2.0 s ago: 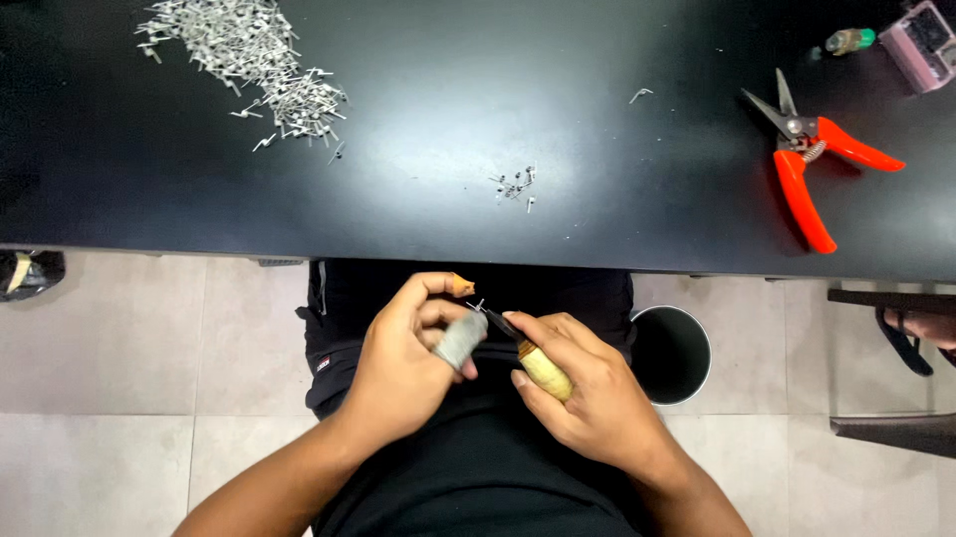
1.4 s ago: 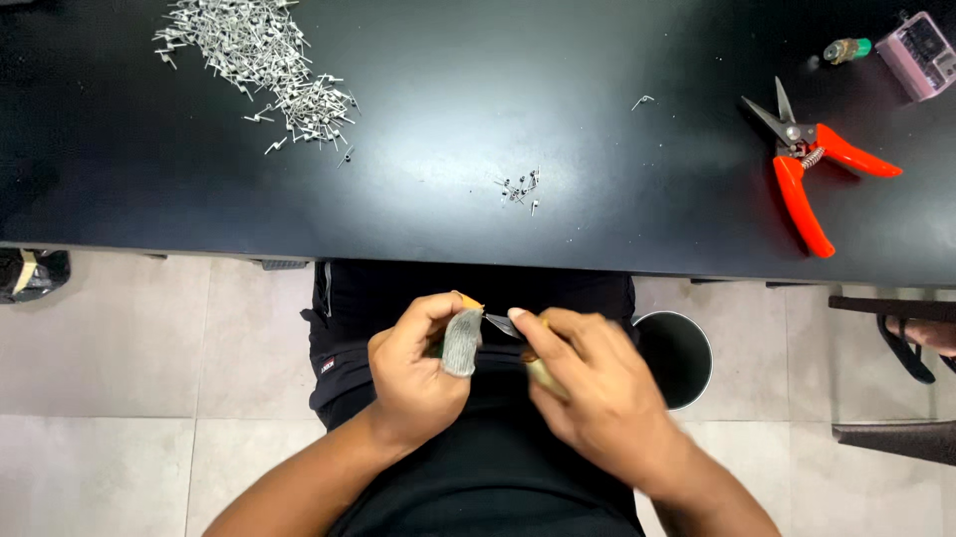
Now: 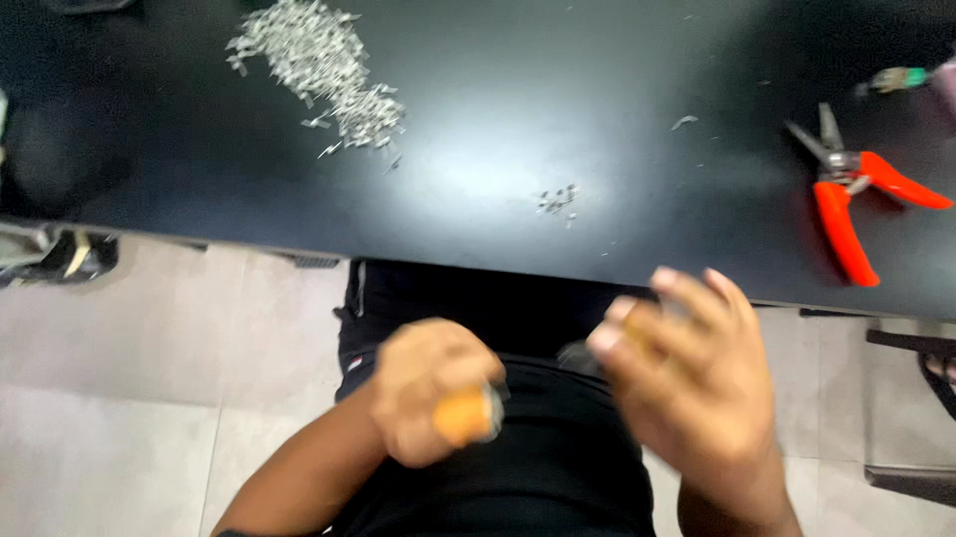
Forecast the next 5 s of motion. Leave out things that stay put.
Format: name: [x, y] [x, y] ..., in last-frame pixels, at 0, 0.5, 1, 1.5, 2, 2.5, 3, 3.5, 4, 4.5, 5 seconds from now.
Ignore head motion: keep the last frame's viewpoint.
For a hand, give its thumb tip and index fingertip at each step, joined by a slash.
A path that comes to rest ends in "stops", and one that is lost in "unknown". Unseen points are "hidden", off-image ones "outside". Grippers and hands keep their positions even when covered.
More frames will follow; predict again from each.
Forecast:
pliers with yellow wrapped handle: [615, 352] [611, 198] [675, 178] [644, 196] [728, 201] [666, 318] [579, 363] [571, 359] stops
green-handled pin tool: hidden [335, 160] [353, 182] [411, 265] [516, 311] [497, 313] [480, 314] [480, 319] [470, 317] stops
small metal spring: hidden hidden hidden hidden hidden [593, 324] [532, 287] stops
left hand: [471, 425]/[473, 413] [341, 150]/[347, 86] [393, 159]/[365, 97] [466, 260]/[441, 198] [536, 308]/[557, 275] [522, 339]/[583, 315] [524, 314]/[537, 283] [524, 318]/[534, 286] [519, 309]/[536, 292] [502, 311]/[523, 282] [502, 305]/[527, 281]
right hand: [612, 354]/[596, 346] [622, 227]/[578, 191] [642, 201]/[649, 164] [629, 215]/[628, 190] [654, 208]/[686, 178] [599, 323]/[629, 302] [552, 373]/[559, 308] [545, 370]/[549, 311] stops

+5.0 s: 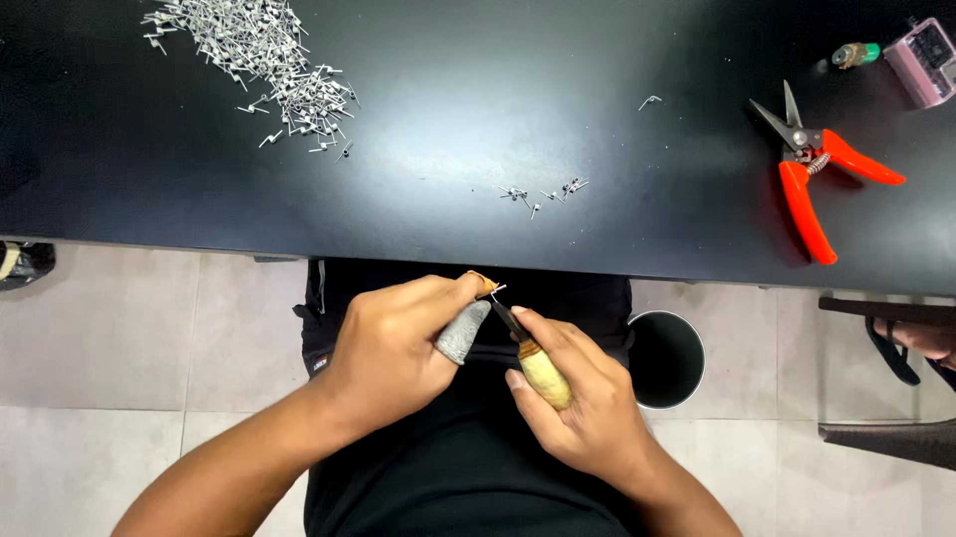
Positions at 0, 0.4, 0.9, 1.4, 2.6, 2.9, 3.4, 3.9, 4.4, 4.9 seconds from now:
pliers with yellow wrapped handle: [536, 361] [539, 360] [537, 358] [538, 358] [543, 362] [541, 360] [570, 375] [551, 417] [544, 423] [540, 422]
small metal spring: [493, 291] [491, 290] [495, 293] [495, 296] [486, 303] [487, 300] [481, 359] [472, 451] [469, 438] [473, 434]
left hand: [466, 308]/[492, 283] [469, 317]/[495, 280] [474, 319]/[496, 286] [474, 321]/[498, 289] [485, 310]/[485, 305] [483, 324]/[485, 304] [483, 416]/[480, 390] [460, 439]/[456, 449] [458, 436]/[462, 432] [461, 428]/[462, 429]
right hand: [514, 372]/[518, 313] [515, 376]/[519, 313] [513, 376]/[516, 312] [512, 375]/[516, 312] [519, 377]/[512, 318] [518, 368]/[514, 314] [562, 389]/[543, 360] [558, 415]/[517, 412] [540, 417]/[512, 413] [545, 423]/[526, 405]

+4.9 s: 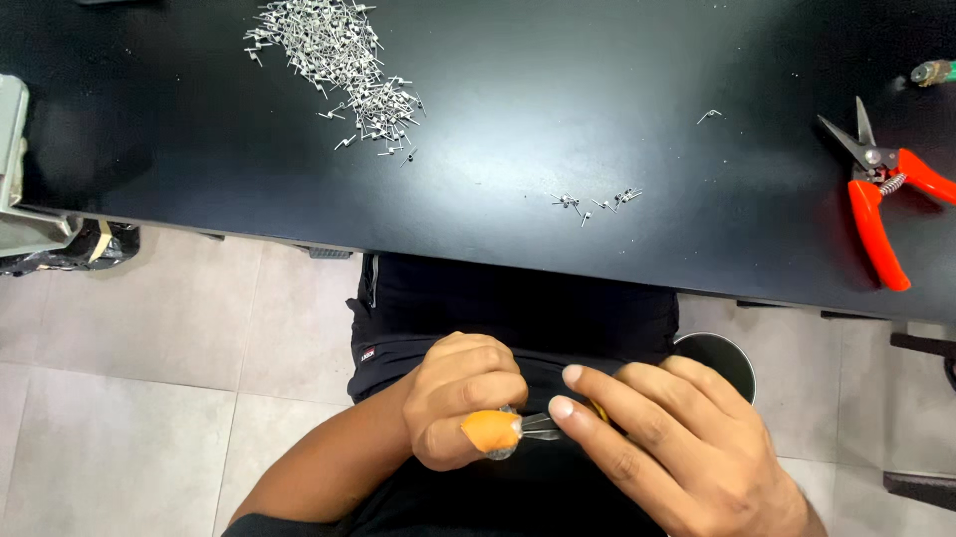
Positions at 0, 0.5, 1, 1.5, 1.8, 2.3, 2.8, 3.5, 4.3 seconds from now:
pliers with yellow wrapped handle: [589, 413] [581, 410] [582, 406] [569, 406] [741, 233] [782, 193] stops
green-handled pin tool: hidden hidden hidden hidden hidden [511, 338] [528, 337] [537, 347] [538, 349]
red-handled snips: [883, 179] [883, 179] [883, 179] [883, 179] [883, 179] [872, 190] [860, 285] [583, 334] [603, 325]
small metal spring: [517, 427] [517, 421] [517, 416] [525, 416] [532, 410] [509, 252] [520, 256] [536, 271] [539, 275]
left hand: [505, 419]/[506, 421] [501, 428]/[508, 419] [504, 425]/[508, 416] [508, 434]/[509, 414] [519, 410]/[515, 407] [511, 296]/[516, 254] [528, 290]/[532, 265] [546, 296]/[546, 289] [541, 291]/[546, 285]
right hand: [588, 423]/[570, 404] [606, 419]/[574, 397] [604, 417]/[575, 393] [603, 412]/[569, 385] [717, 240]/[737, 183] [882, 204]/[921, 159] [821, 349]/[895, 248] [573, 374]/[591, 294] [599, 353]/[609, 286]

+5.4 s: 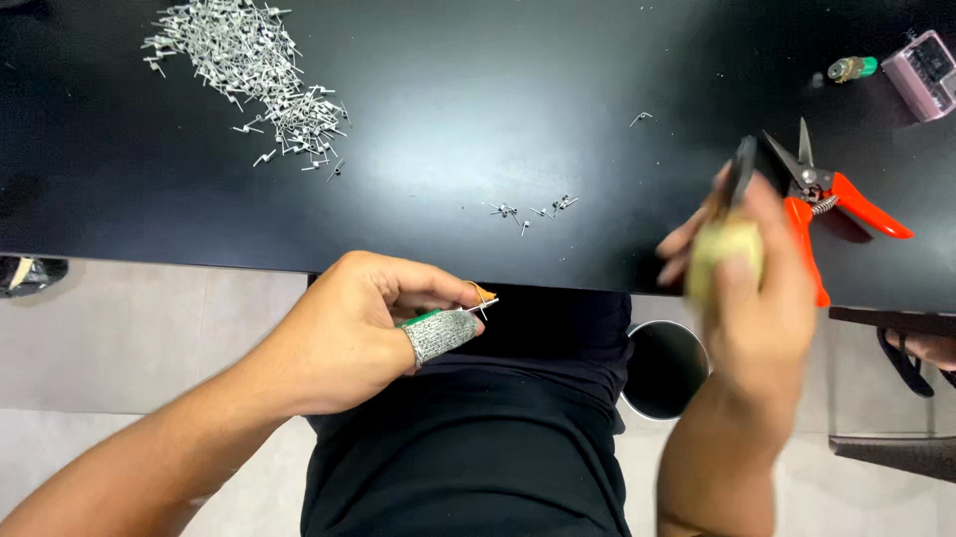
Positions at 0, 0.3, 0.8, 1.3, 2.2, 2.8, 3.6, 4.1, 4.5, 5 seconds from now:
pliers with yellow wrapped handle: [727, 239] [540, 387] [517, 381] [516, 385] [652, 253] [599, 191] [567, 165] [680, 262] [611, 344] [538, 378]
green-handled pin tool: [426, 316] [421, 316] [425, 324] [418, 321] [281, 199] [283, 231] [395, 286] [458, 355] [495, 372] [435, 334]
small metal spring: [482, 307] [481, 305] [486, 309] [480, 303] [332, 169] hidden hidden hidden hidden hidden
small metal spring: hidden hidden hidden hidden hidden hidden hidden hidden [542, 354] [489, 305]
left hand: [480, 330]/[492, 308] [476, 331]/[491, 302] [474, 333]/[493, 298] [450, 330]/[482, 293] [311, 192]/[327, 157] [331, 215]/[335, 166] [428, 291]/[452, 244] [505, 335]/[517, 312] [513, 366]/[533, 344] [481, 333]/[493, 299]
right hand: [731, 251]/[724, 176] [501, 410]/[517, 329] [492, 394]/[502, 325] [495, 398]/[499, 330] [590, 266]/[623, 218] [585, 200]/[584, 184] [546, 185]/[551, 161] [609, 292]/[644, 235] [544, 352]/[571, 327] [509, 387]/[520, 322]

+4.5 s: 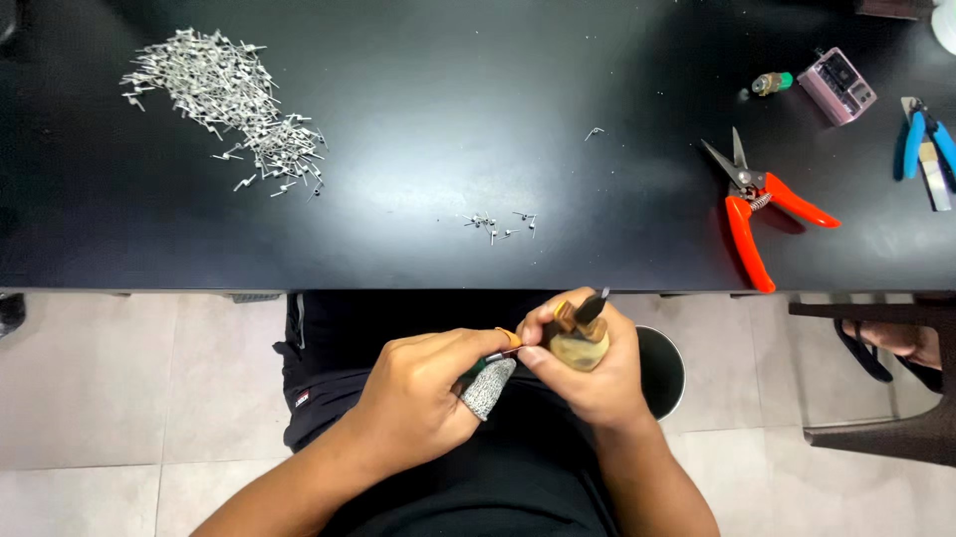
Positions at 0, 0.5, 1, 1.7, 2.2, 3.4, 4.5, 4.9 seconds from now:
pliers with yellow wrapped handle: [580, 334] [516, 373] [510, 372] [507, 378] [507, 376] [625, 301] [632, 185] [586, 327]
green-handled pin tool: [475, 370] [416, 340] [421, 341] [413, 339] [407, 337] [355, 295] [446, 341] [470, 366]
small metal spring: [518, 351] [466, 309] [470, 312] [463, 313] [469, 312] hidden hidden hidden
left hand: [492, 364]/[508, 341] [459, 336]/[469, 303] [464, 338]/[474, 304] [414, 323]/[450, 304] [461, 334]/[471, 304] [398, 289]/[413, 266] [478, 339]/[494, 306] [490, 373]/[513, 341]
right hand: [520, 349]/[543, 323] [489, 386]/[495, 322] [487, 385]/[489, 325] [487, 391]/[488, 329] [487, 387]/[489, 329] [559, 327]/[623, 235] [566, 199]/[601, 166] [526, 344]/[548, 321]

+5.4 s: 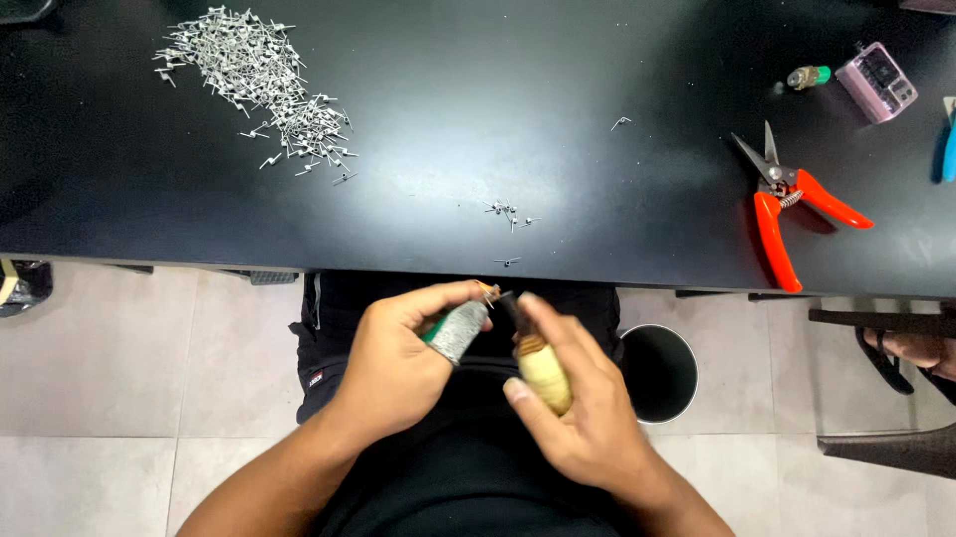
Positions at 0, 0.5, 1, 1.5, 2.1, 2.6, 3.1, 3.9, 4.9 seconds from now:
pliers with yellow wrapped handle: [538, 362] [524, 363] [524, 363] [524, 365] [525, 365] [530, 361] [532, 367] [518, 370] [532, 411]
small metal spring: [491, 298] [487, 301] [485, 297] [487, 303] [481, 295] [479, 299] [485, 304] [468, 315] [453, 454]
left hand: [477, 327]/[494, 293] [478, 327]/[492, 292] [465, 314]/[484, 292] [478, 327]/[493, 296] [452, 324]/[481, 284] [467, 325]/[482, 293] [456, 323]/[472, 306] [465, 329]/[466, 316] [437, 447]/[439, 452]
right hand: [512, 383]/[524, 301] [500, 375]/[503, 315] [507, 374]/[508, 314] [504, 373]/[508, 316] [507, 382]/[506, 321] [507, 377]/[508, 315] [510, 381]/[504, 320] [511, 372]/[496, 323] [540, 424]/[502, 418]

